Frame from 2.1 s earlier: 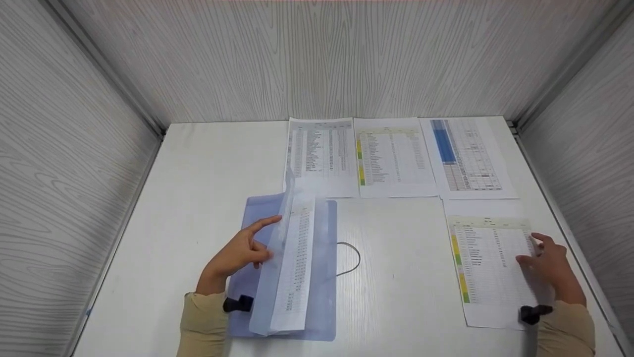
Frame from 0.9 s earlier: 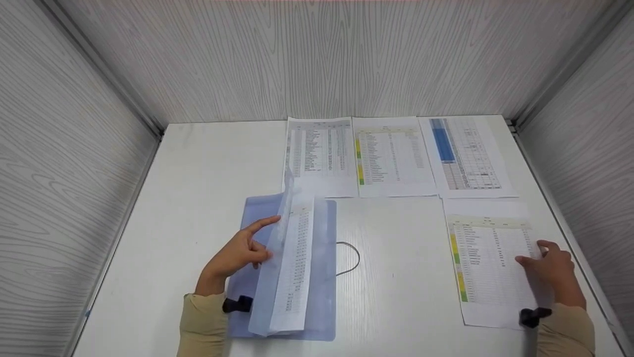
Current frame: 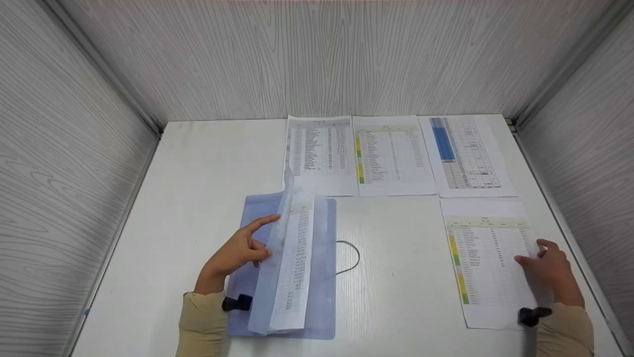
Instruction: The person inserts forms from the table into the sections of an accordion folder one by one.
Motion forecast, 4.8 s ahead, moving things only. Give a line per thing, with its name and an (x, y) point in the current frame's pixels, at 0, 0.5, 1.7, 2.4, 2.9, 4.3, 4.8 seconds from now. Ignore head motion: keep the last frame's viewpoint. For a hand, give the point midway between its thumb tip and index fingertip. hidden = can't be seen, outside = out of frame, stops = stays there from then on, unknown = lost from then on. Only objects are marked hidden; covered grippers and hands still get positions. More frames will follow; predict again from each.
printed form with yellow-green margin: (491, 262) (492, 261) (494, 262) (497, 249) (490, 227) (412, 220) (391, 229)
right hand: (524, 244) (526, 244) (521, 241) (518, 231) (515, 211) (440, 196) (414, 204)

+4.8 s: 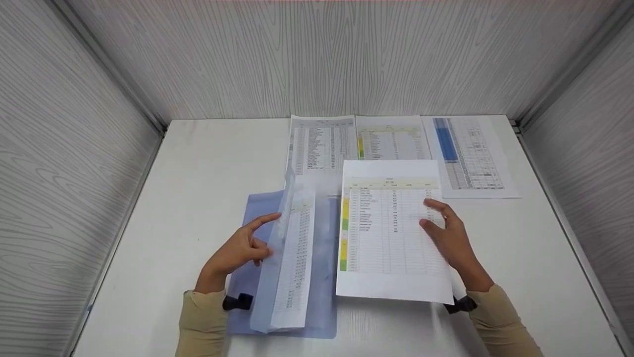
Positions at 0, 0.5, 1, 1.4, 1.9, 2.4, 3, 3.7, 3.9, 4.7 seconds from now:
printed form with yellow-green margin: (393, 229) (377, 240) (362, 246) (355, 252) (348, 260) (344, 262) (338, 257) (332, 259) stops
right hand: (417, 205) (399, 214) (385, 220) (378, 224) (371, 233) (365, 235) (357, 230) (347, 230) (354, 229) (345, 232)

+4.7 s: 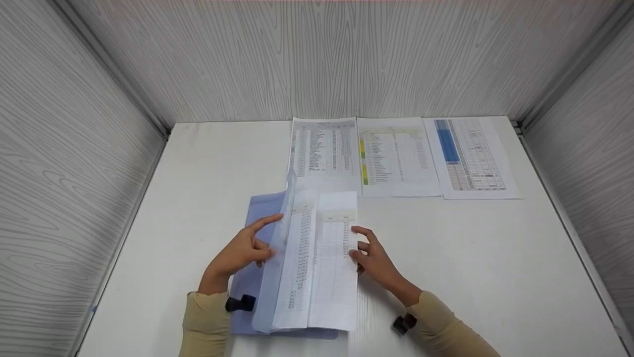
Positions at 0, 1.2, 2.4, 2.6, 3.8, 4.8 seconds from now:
right hand: (346, 233) (338, 235) (325, 234) (323, 234) (371, 197) (401, 195)

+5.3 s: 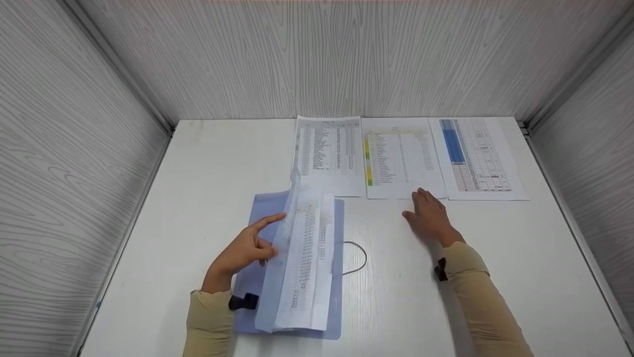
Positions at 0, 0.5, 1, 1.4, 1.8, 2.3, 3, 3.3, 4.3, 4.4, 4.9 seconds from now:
printed form with yellow-green margin: (402, 158) (403, 166) (403, 178) (404, 189) (406, 200) (406, 202) (406, 202) (406, 202) (408, 205) (410, 205) (419, 205)
right hand: (406, 197) (407, 207) (407, 224) (409, 239) (413, 254) (424, 225) (432, 209) (432, 210) (433, 210) (434, 211) (444, 210)

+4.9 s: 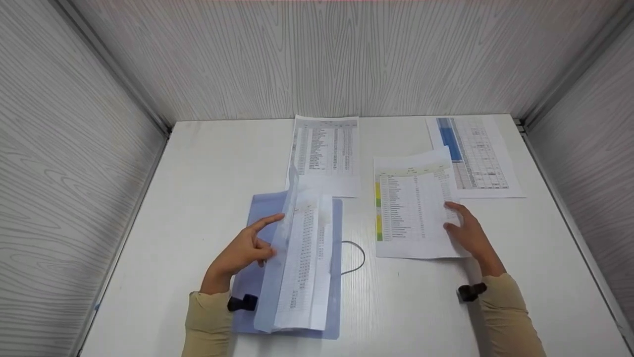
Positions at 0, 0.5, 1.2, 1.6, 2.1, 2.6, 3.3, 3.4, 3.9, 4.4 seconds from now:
printed form with yellow-green margin: (417, 203) (425, 197) (406, 193) (393, 191) (381, 195) (369, 204) (362, 226) (361, 232) (356, 249) (354, 256)
right hand: (442, 209) (450, 204) (433, 199) (420, 198) (406, 202) (396, 210) (390, 230) (388, 232) (378, 251) (376, 257)

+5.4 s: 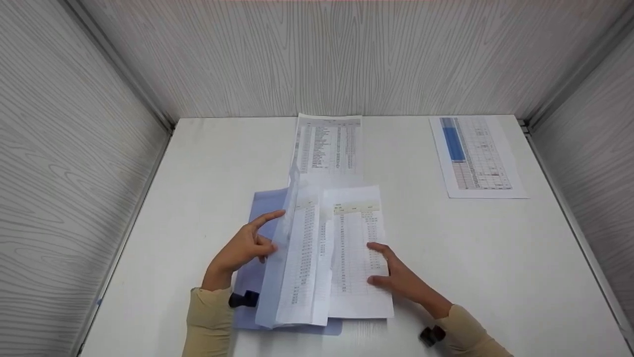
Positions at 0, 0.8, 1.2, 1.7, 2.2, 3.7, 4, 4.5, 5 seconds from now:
printed form with yellow-green margin: (349, 252) (346, 252) (344, 253) (341, 257) (339, 256) (336, 256) stops
right hand: (362, 256) (368, 237) (364, 240) (350, 244) (342, 243) (338, 239) (338, 239) (336, 240) (351, 229)

